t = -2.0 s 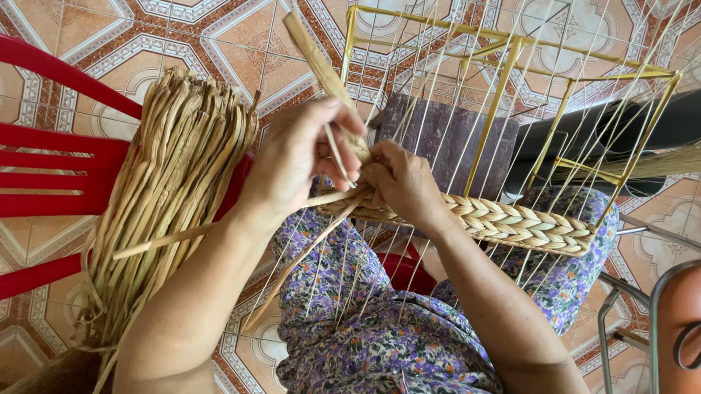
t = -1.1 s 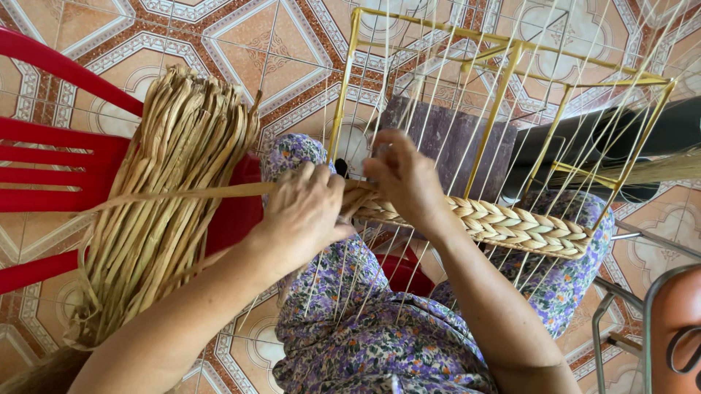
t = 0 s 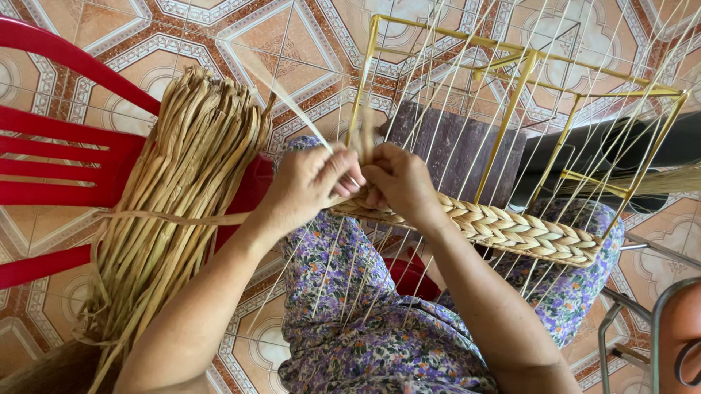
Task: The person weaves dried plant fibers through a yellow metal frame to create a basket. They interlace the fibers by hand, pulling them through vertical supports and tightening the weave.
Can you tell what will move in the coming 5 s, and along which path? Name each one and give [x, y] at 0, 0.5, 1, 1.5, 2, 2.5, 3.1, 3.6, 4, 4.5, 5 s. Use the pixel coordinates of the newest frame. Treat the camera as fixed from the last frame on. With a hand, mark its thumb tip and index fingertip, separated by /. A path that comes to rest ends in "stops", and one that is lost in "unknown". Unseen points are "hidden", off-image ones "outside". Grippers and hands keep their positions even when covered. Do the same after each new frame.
long dried fiber strand: [175, 219] [175, 219] [172, 209] [279, 78] [281, 61] [311, 72] [352, 132] [190, 149] [150, 109] [197, 63] [201, 69]
short dried fiber strand: [365, 131] [258, 173] [233, 183] [239, 176] [239, 205] [239, 205] [239, 205] [239, 205] [239, 205] [237, 157] [230, 160]
thin short dried fiber strand: [284, 214] [284, 214] [284, 214] [284, 214] [284, 214] [284, 214] [284, 214] [284, 214] [284, 214] [263, 172] [258, 176]
left hand: [357, 155]/[362, 171] [325, 184]/[310, 177] [307, 194]/[321, 187] [330, 160]/[327, 151] [335, 139]/[346, 131] [310, 150]/[320, 151] [262, 141]/[279, 145] [106, 113]/[142, 115] [277, 242]/[284, 244] [328, 181]/[330, 177] [322, 173]/[320, 173]
right hand: [365, 169]/[364, 167] [356, 172]/[362, 166] [360, 168]/[359, 161] [359, 169]/[367, 147] [351, 159]/[354, 162] [359, 171]/[350, 157] [410, 173]/[399, 164] [339, 181]/[332, 164] [305, 161]/[313, 158] [312, 153]/[324, 144] [312, 155]/[321, 146]

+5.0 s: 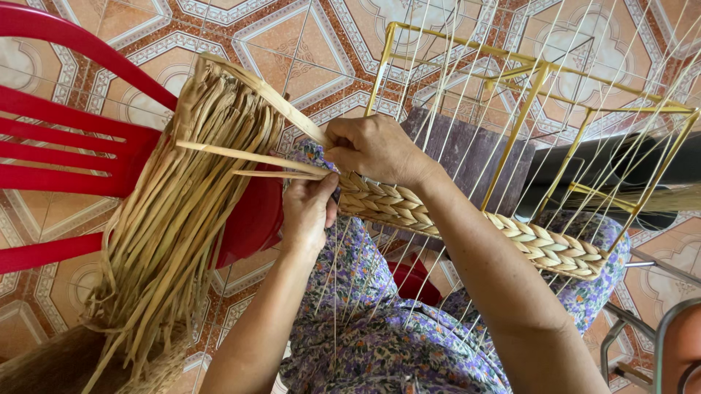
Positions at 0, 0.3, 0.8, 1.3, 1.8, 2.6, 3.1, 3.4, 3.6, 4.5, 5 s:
long dried fiber strand: [235, 68] [299, 39] [293, 31] [287, 82] [321, 95] [299, 136] [288, 141] [351, 110] [373, 97] [538, 174] [519, 97]
short dried fiber strand: [252, 156] [249, 193] [247, 208] [311, 154] [360, 112] [362, 131] [376, 154] [396, 259] [357, 247] [402, 229] [402, 229]
thin short dried fiber strand: [279, 174] [277, 197] [275, 205] [318, 164] [349, 134] hidden hidden hidden hidden hidden hidden
left hand: [336, 174]/[333, 174] [332, 176]/[331, 176] [332, 177]/[327, 177] [341, 169]/[334, 166] [346, 176]/[351, 179] [340, 155]/[328, 156] [347, 183]/[342, 182] [359, 176]/[355, 165] [363, 172]/[358, 160] [371, 175]/[369, 168] [362, 170]/[362, 166]
right hand: [328, 156]/[337, 148] [344, 157]/[353, 149] [331, 149]/[346, 135] [347, 166]/[344, 150] [371, 163]/[380, 140] [373, 162]/[378, 153] [385, 190]/[386, 176] [376, 236]/[366, 231] [384, 259]/[363, 249] [511, 184]/[501, 173] [416, 149]/[409, 156]

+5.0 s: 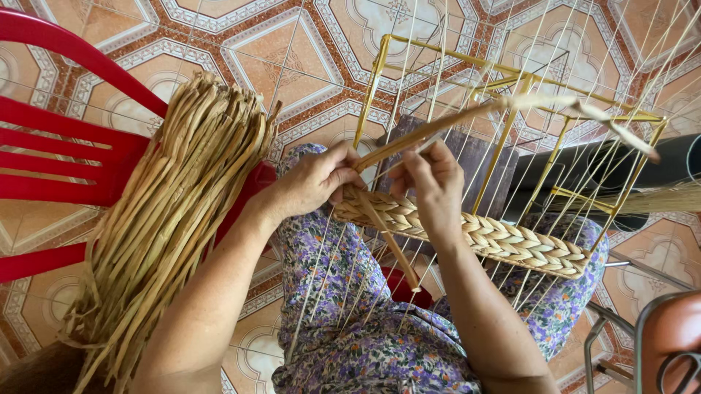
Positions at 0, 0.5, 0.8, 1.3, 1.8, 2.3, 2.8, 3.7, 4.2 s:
long dried fiber strand: [504, 104] [567, 170] [550, 169] [505, 239] [507, 248] [506, 270] [525, 281] [524, 136] [515, 163]
short dried fiber strand: [386, 235] [386, 235] [414, 207] [418, 211] [427, 158] [458, 187] [410, 199] [416, 208] [419, 213]
left hand: [355, 175]/[355, 171] [364, 174]/[355, 182] [375, 176]/[375, 174] [366, 166]/[362, 166] [378, 180]/[372, 176] [379, 175]/[381, 175] [375, 155]/[382, 155] [389, 177]/[384, 173] [387, 180]/[387, 181]
right hand: [407, 154]/[400, 161] [449, 156]/[442, 146] [447, 203]/[453, 186] [481, 234]/[482, 207] [411, 172]/[402, 155] [397, 183]/[397, 177] [416, 201]/[417, 195] [417, 181]/[415, 172] [471, 179]/[449, 169]

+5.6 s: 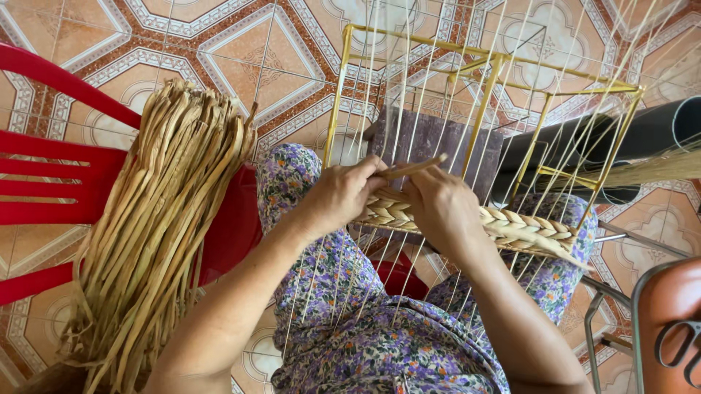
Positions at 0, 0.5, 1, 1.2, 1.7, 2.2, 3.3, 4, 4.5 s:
long dried fiber strand: [509, 232] [509, 232] [509, 232] [523, 258] [519, 230] [514, 144] [528, 232] [523, 226] [533, 267]
short dried fiber strand: [411, 169] [415, 211] [415, 211] [415, 206] [416, 206] hidden hidden hidden hidden
left hand: [384, 179]/[381, 176] [391, 184]/[389, 184] [374, 162]/[375, 149] [384, 180]/[383, 155] [396, 175]/[394, 170] [390, 178]/[391, 176] [394, 164]/[394, 158] [405, 182]/[412, 183] [428, 173]/[434, 172]
right hand: [405, 181]/[403, 170] [411, 183]/[409, 176] [440, 186]/[438, 180] [436, 226]/[443, 215] [446, 225]/[449, 220] [421, 166]/[417, 148] [441, 221]/[449, 206] [423, 186]/[422, 178] [441, 200]/[441, 196]

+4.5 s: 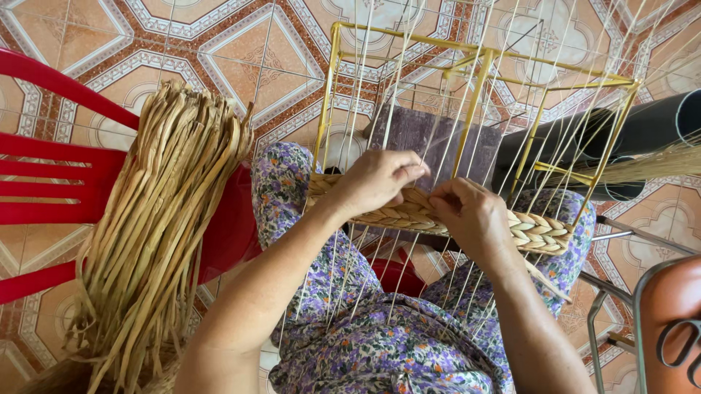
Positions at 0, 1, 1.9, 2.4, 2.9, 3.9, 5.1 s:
long dried fiber strand: [528, 266] [468, 226] [468, 226] [468, 226] [468, 226] [468, 226] [517, 117]
wide pale dried fiber strand: hidden [199, 170] [587, 298] [606, 269] [582, 251] [593, 241] [607, 253]
left hand: [424, 172]/[430, 171] [198, 172]/[192, 175] [379, 205]/[384, 193] [418, 180]/[412, 172] [437, 208]/[434, 201] [407, 203]/[417, 184] [419, 182]/[420, 178]
right hand: [438, 199]/[438, 195] [497, 219]/[494, 210] [688, 303]/[683, 289] [507, 228]/[512, 206] [442, 215]/[447, 200] [421, 193]/[423, 182] [449, 175]/[451, 176]

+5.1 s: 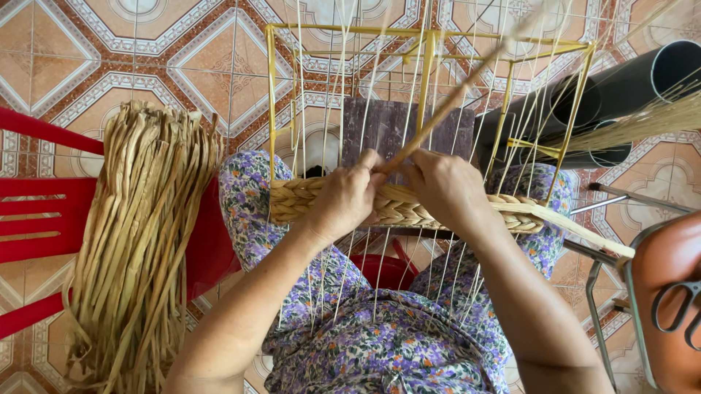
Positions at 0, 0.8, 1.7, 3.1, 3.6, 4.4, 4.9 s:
long dried fiber strand: [455, 98] [499, 219] [532, 187] [458, 253] stops
wide pale dried fiber strand: [570, 224] [476, 243] [544, 115] [421, 93] [434, 138] [523, 180] [546, 229]
left hand: [379, 175]/[381, 171] [390, 172]/[394, 170] [401, 179]/[390, 187] [402, 172]/[405, 170] [280, 165]/[275, 154] [273, 194]/[270, 186] [267, 186]/[255, 169]
right hand: [407, 165]/[410, 165] [443, 193]/[456, 188] [429, 194]/[438, 180] [445, 167]/[440, 158] [491, 216]/[480, 215] [554, 228]/[548, 221] [629, 248]/[609, 247]

